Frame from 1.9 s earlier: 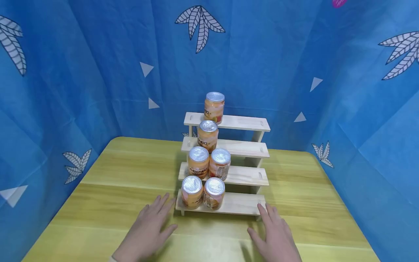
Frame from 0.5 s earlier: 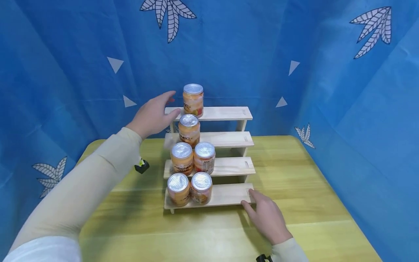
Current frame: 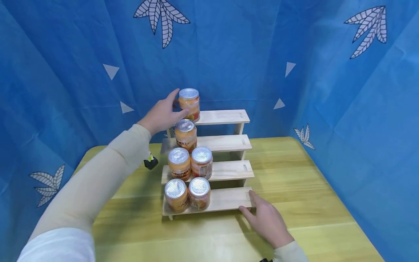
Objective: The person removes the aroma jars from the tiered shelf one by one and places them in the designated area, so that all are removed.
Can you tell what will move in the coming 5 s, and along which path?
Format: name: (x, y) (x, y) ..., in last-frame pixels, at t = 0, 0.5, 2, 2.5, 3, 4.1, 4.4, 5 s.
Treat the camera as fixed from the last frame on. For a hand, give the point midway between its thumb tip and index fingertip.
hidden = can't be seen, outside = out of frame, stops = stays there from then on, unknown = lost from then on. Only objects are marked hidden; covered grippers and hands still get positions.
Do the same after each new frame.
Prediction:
orange aroma jar with silver lid: (189, 104) (189, 104) (140, 122) (131, 152) (137, 172) (150, 188) stops
left hand: (187, 99) (192, 102) (144, 120) (134, 149) (142, 169) (155, 184) stops

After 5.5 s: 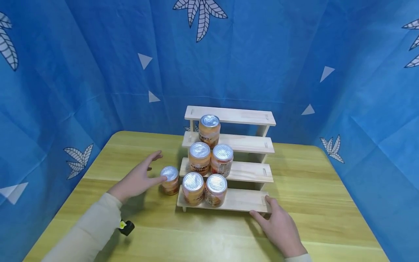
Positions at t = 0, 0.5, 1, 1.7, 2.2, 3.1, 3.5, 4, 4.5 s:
orange aroma jar with silver lid: (209, 130) (209, 130) (209, 130) (209, 131) (208, 130) (177, 127) (159, 141) (149, 154) (143, 166)
left hand: (167, 162) (190, 137) (202, 126) (213, 126) (212, 127) (181, 123) (163, 137) (152, 149) (147, 162)

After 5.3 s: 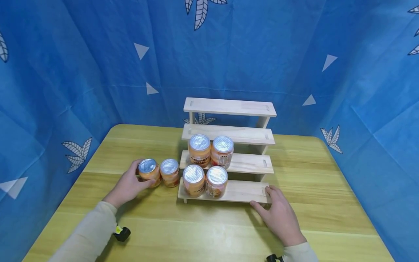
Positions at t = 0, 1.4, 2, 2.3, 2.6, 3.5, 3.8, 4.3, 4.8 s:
orange aroma jar with silver lid: (200, 150) (200, 150) (200, 150) (200, 150) (200, 150) (196, 150) (187, 147) (158, 149) (133, 156)
left hand: (153, 168) (155, 156) (190, 143) (199, 144) (203, 143) (201, 145) (191, 141) (162, 142) (137, 150)

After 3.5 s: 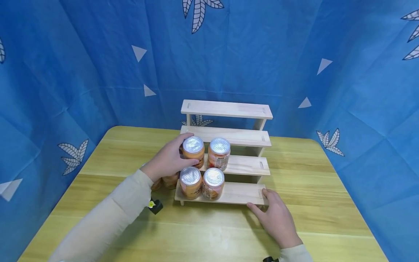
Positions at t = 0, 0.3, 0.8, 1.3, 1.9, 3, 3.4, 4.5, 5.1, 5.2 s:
orange aroma jar with silver lid: (193, 152) (184, 149) (155, 151) (130, 158) (123, 175) (129, 179) (133, 179) (131, 175) stops
left hand: (198, 146) (188, 143) (159, 144) (134, 151) (127, 167) (134, 173) (139, 173) (200, 152) (219, 148) (223, 148)

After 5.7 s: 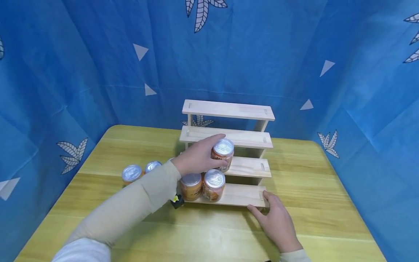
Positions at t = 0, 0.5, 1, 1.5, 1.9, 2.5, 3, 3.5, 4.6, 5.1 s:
orange aroma jar with silver lid: (223, 154) (207, 145) (178, 139) (160, 152) (158, 170) (163, 188) (163, 189) (164, 189) hidden (161, 193)
left hand: (228, 148) (212, 139) (182, 133) (165, 145) (163, 164) (169, 184) (170, 186) (171, 187) (196, 179) (191, 176)

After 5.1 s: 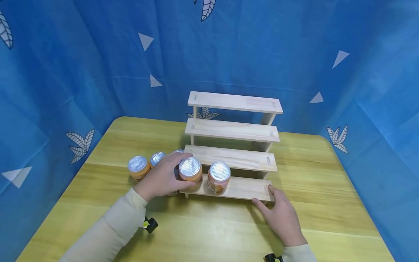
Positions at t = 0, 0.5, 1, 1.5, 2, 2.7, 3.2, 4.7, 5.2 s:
orange aroma jar with silver lid: (191, 173) (178, 172) (148, 175) (141, 185) (146, 188) (151, 191) stops
left hand: (196, 168) (184, 166) (154, 170) (145, 179) (151, 183) (156, 186) (154, 185) (222, 171) (223, 172)

